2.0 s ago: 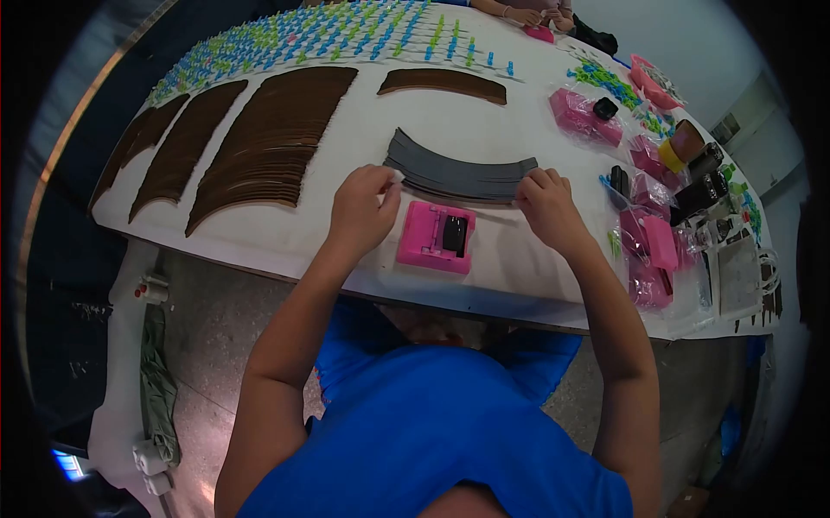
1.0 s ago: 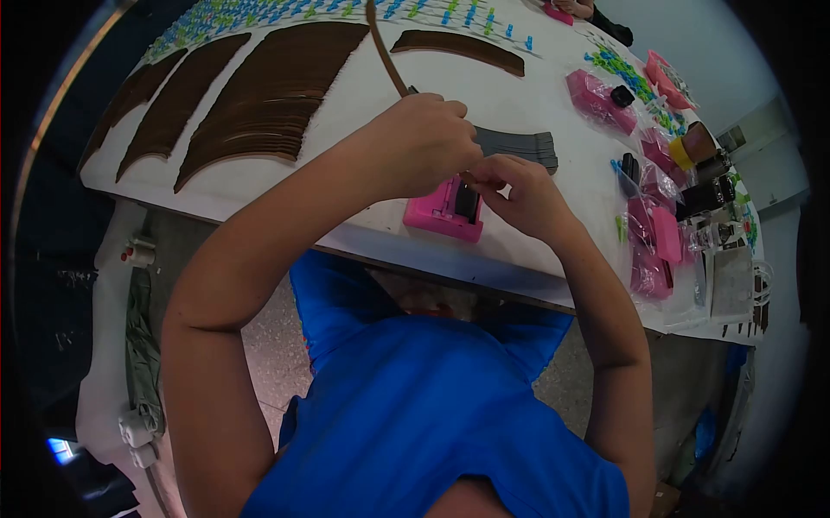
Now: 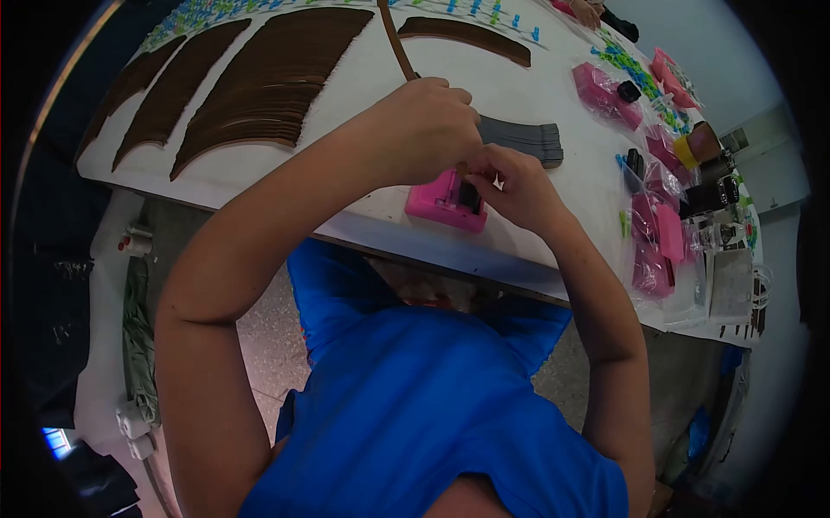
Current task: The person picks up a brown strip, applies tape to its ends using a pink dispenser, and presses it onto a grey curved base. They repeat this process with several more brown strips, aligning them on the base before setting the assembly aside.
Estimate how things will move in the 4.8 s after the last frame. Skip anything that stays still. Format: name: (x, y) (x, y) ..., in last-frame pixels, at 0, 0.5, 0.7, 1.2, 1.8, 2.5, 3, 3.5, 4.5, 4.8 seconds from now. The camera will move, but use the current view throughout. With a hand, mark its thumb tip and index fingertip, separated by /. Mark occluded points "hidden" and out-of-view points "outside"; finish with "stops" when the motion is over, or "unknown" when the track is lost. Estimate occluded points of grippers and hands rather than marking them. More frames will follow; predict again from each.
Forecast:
thin brown leather strip: (403, 62) (372, 109) (370, 130) (375, 144) (507, 195) (555, 202) (619, 154) (556, 146) (475, 40) (463, 41)
left hand: (445, 146)/(449, 151) (435, 157)/(443, 160) (442, 172)/(454, 169) (446, 178)/(460, 175) (451, 183)/(467, 179) (459, 180)/(473, 180) (510, 193)/(519, 178) (455, 127)/(464, 117) (432, 52)/(433, 45) (448, 54)/(451, 51)
right hand: (476, 179)/(474, 167) (489, 185)/(478, 169) (500, 191)/(485, 181) (509, 195)/(490, 187) (590, 234)/(582, 225) (624, 234)/(619, 224) (702, 168)/(698, 148) (661, 206)/(656, 202) (554, 68)/(557, 66) (528, 64)/(530, 64)

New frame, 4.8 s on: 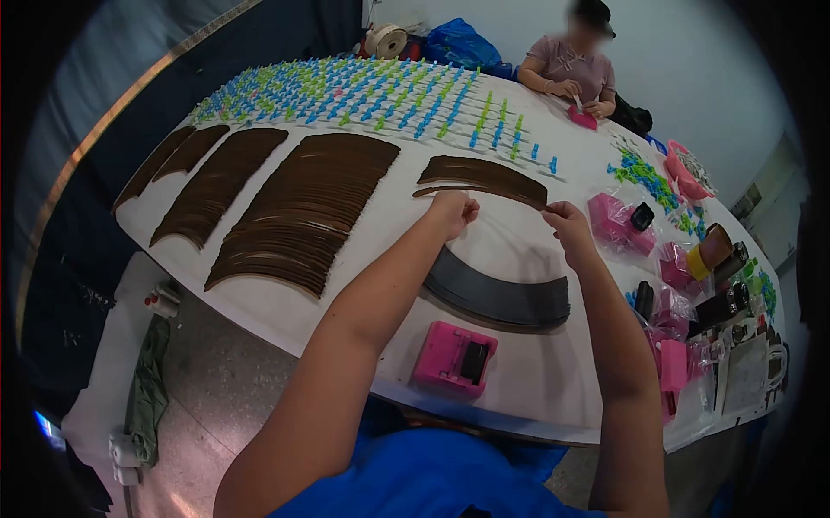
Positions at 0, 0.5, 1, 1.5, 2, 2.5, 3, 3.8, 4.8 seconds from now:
stack of grey curved strips: (494, 298) (494, 298) (494, 298) (494, 298) (494, 298) (494, 298) (494, 298) (498, 317) (501, 326)
left hand: (467, 200)/(471, 197) (472, 223)/(469, 210) (478, 218)/(473, 202) (481, 215)/(477, 196) (479, 217)/(469, 198) (465, 216)/(446, 195) (463, 218)/(447, 196) (460, 282)/(454, 272) (456, 293)/(454, 282)
right hand: (542, 212)/(545, 210) (536, 229)/(546, 214) (515, 235)/(534, 218) stops

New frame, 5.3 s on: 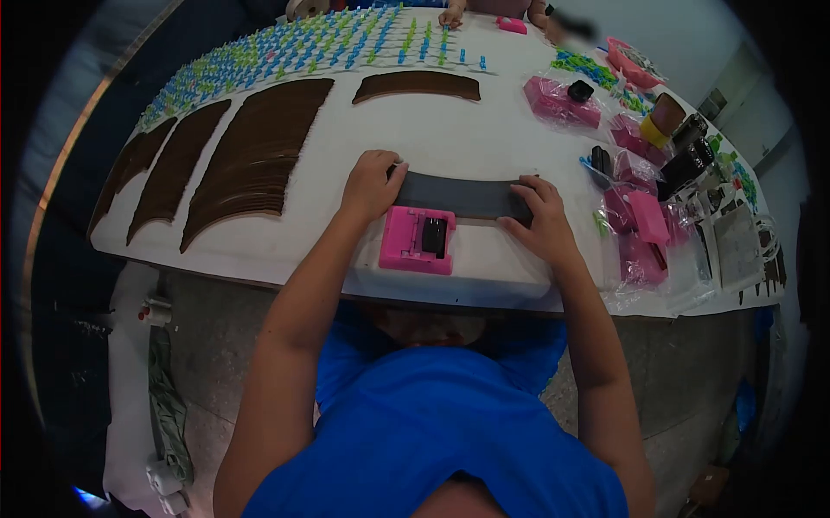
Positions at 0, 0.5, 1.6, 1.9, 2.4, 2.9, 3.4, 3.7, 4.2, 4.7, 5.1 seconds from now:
thin brown leather strip: hidden (461, 214) (348, 123) (364, 127) (362, 127) (326, 196) (333, 213) (333, 215) (473, 235) (505, 235) (531, 184)
left hand: (403, 167)/(396, 161) (400, 158)/(396, 156) (402, 195)/(404, 195) (401, 201)/(405, 202) (396, 201)/(401, 203) (390, 223)/(399, 221) (398, 233)/(411, 227) (403, 234)/(412, 229) (408, 231)/(420, 229) (417, 231)/(427, 229) (446, 226)/(456, 216)
right hand: (508, 220)/(517, 188) (509, 221)/(512, 212) (442, 221)/(442, 212) (436, 227)/(431, 216) (432, 226)/(428, 216) (453, 232)/(441, 224) (464, 235)/(450, 229) (472, 237)/(458, 230) (573, 253)/(567, 248) (591, 248)/(586, 241) (631, 162)/(626, 151)

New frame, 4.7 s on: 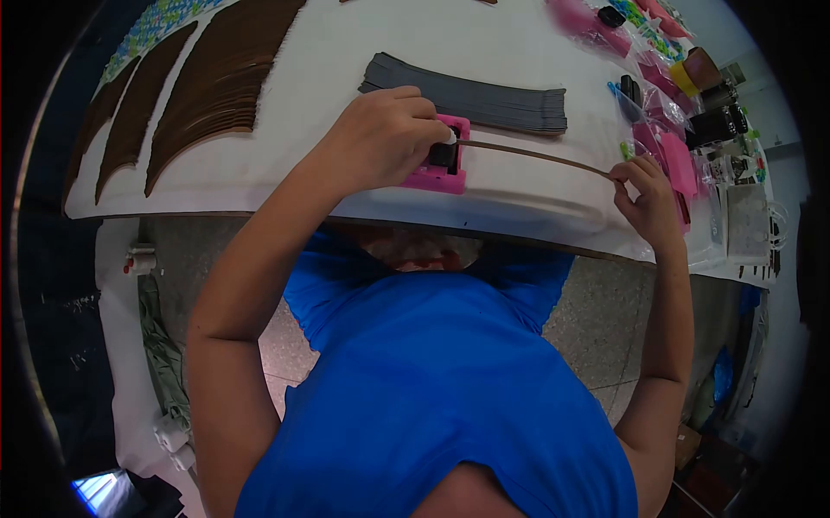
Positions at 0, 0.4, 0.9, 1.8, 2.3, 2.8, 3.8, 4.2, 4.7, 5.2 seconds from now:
thin brown leather strip: (533, 154) (578, 99) (531, 100) outside outside outside outside stops
left hand: (425, 140)/(439, 138) (463, 136)/(477, 124) (417, 103)/(428, 89) (323, 24)/(331, 12) (381, 6)/(386, 3) (407, 24)/(403, 14) (414, 11)/(405, 1) (413, 11)/(403, 0) (393, 17)/(375, 8) (392, 15)/(373, 9)
right hand: (624, 185)/(620, 176) (691, 107)/(689, 93) (661, 125)/(665, 121) (548, 32)/(550, 25) (490, 2)/(494, 2) (491, 21)/(500, 12) (466, 23)/(484, 8) stops

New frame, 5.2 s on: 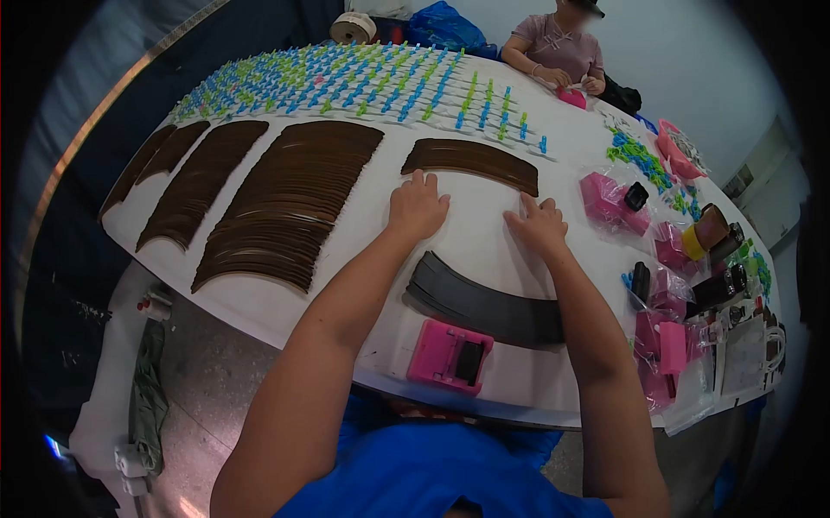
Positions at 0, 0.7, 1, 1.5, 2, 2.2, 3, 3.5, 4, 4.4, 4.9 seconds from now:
thin brown leather strip: hidden (480, 332) (484, 330) (419, 303) (404, 252) (418, 243) (374, 281) (367, 323) (372, 326) (471, 356) (531, 369)
left hand: (445, 199)/(429, 186) (440, 198)/(424, 182) (441, 222)/(432, 208) (505, 345)/(503, 337) (455, 340)/(457, 339) (451, 341)/(453, 341) (432, 338)/(442, 340) (441, 356)/(451, 354) (443, 355)/(454, 355) (444, 354)/(458, 355) (451, 353)/(464, 354)
right hand: (508, 218)/(525, 197) (540, 354)/(548, 342) (547, 348)/(552, 347) (540, 347)/(548, 343) (487, 360)/(489, 352) (478, 359)/(476, 349) (483, 360)/(477, 351) (501, 366)/(487, 361) (503, 366)/(489, 360) (557, 377)/(549, 373) (606, 388)/(604, 382)

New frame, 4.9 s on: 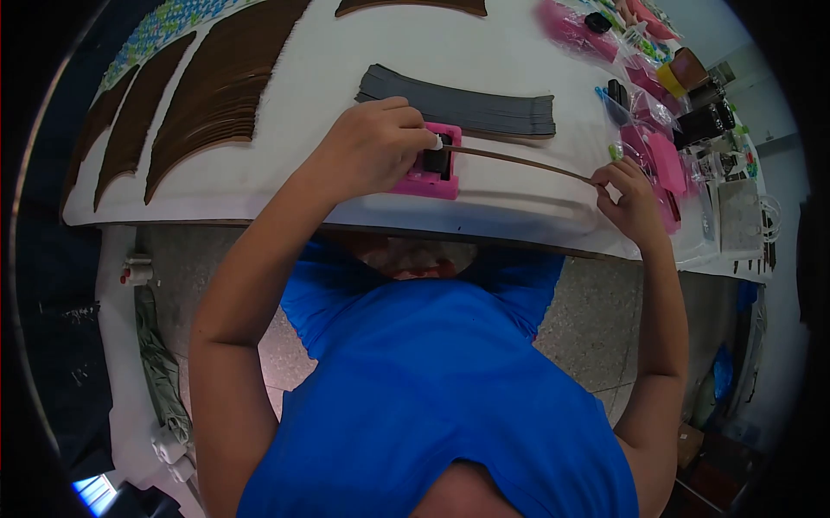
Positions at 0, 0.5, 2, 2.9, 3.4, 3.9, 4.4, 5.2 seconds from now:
thin brown leather strip: (512, 159) (518, 159) (467, 51) (413, 4) (413, 13) (413, 7) stops
left hand: (413, 146)/(428, 144) (412, 147)/(426, 145) (322, 93)/(330, 80) (377, 20)/(382, 16) (402, 37)/(400, 33) (408, 30)/(400, 19) (410, 26)/(399, 14) (391, 29)/(374, 23)
right hand: (605, 192)/(602, 182) (606, 189)/(603, 179) (633, 136)/(620, 110) (490, 9)/(493, 10) (480, 36)/(487, 26) (458, 42)/(474, 27) (455, 35)/(472, 19) (455, 35)/(471, 19)

